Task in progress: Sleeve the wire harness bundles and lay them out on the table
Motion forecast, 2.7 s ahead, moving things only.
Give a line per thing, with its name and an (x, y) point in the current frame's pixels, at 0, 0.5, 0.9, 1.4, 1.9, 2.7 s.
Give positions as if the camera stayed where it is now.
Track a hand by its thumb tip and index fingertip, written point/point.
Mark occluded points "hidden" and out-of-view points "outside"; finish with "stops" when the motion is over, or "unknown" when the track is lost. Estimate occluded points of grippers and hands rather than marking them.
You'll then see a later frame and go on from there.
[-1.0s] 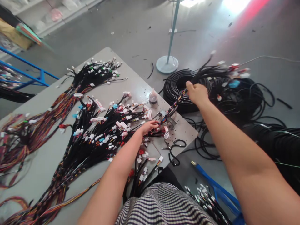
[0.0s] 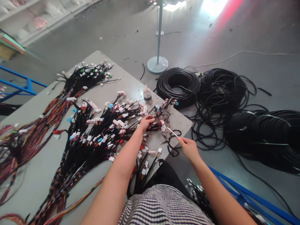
black sleeving tube: (172, 100) (172, 100) (172, 100) (172, 100) (172, 100) (174, 93)
thin metal rod: (172, 132) (168, 136) (167, 136) (159, 123) (158, 122) (157, 120)
right hand: (175, 137)/(173, 140) (173, 137)/(170, 139) (171, 136)/(168, 138) (164, 125)/(164, 130) unknown

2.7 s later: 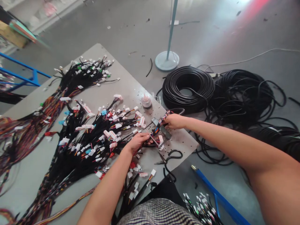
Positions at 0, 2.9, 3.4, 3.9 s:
black sleeving tube: (178, 111) (170, 111) stops
left hand: (151, 137)/(153, 139) (150, 136)/(151, 146) (150, 142)/(153, 139) unknown

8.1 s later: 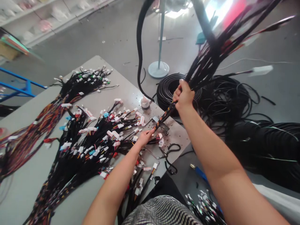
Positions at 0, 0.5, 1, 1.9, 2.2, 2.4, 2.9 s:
black sleeving tube: (140, 38) (156, 68) (160, 69) hidden hidden hidden hidden
wire harness with blue connector: (199, 70) (174, 90) (173, 99) (163, 115) (158, 120) (155, 123) (155, 123)
right hand: (182, 80)/(182, 89) (167, 94)/(170, 103) (161, 110)/(161, 115) (170, 164)/(170, 152) (169, 165)/(173, 164) (168, 155)/(167, 165) (162, 155)/(163, 163)

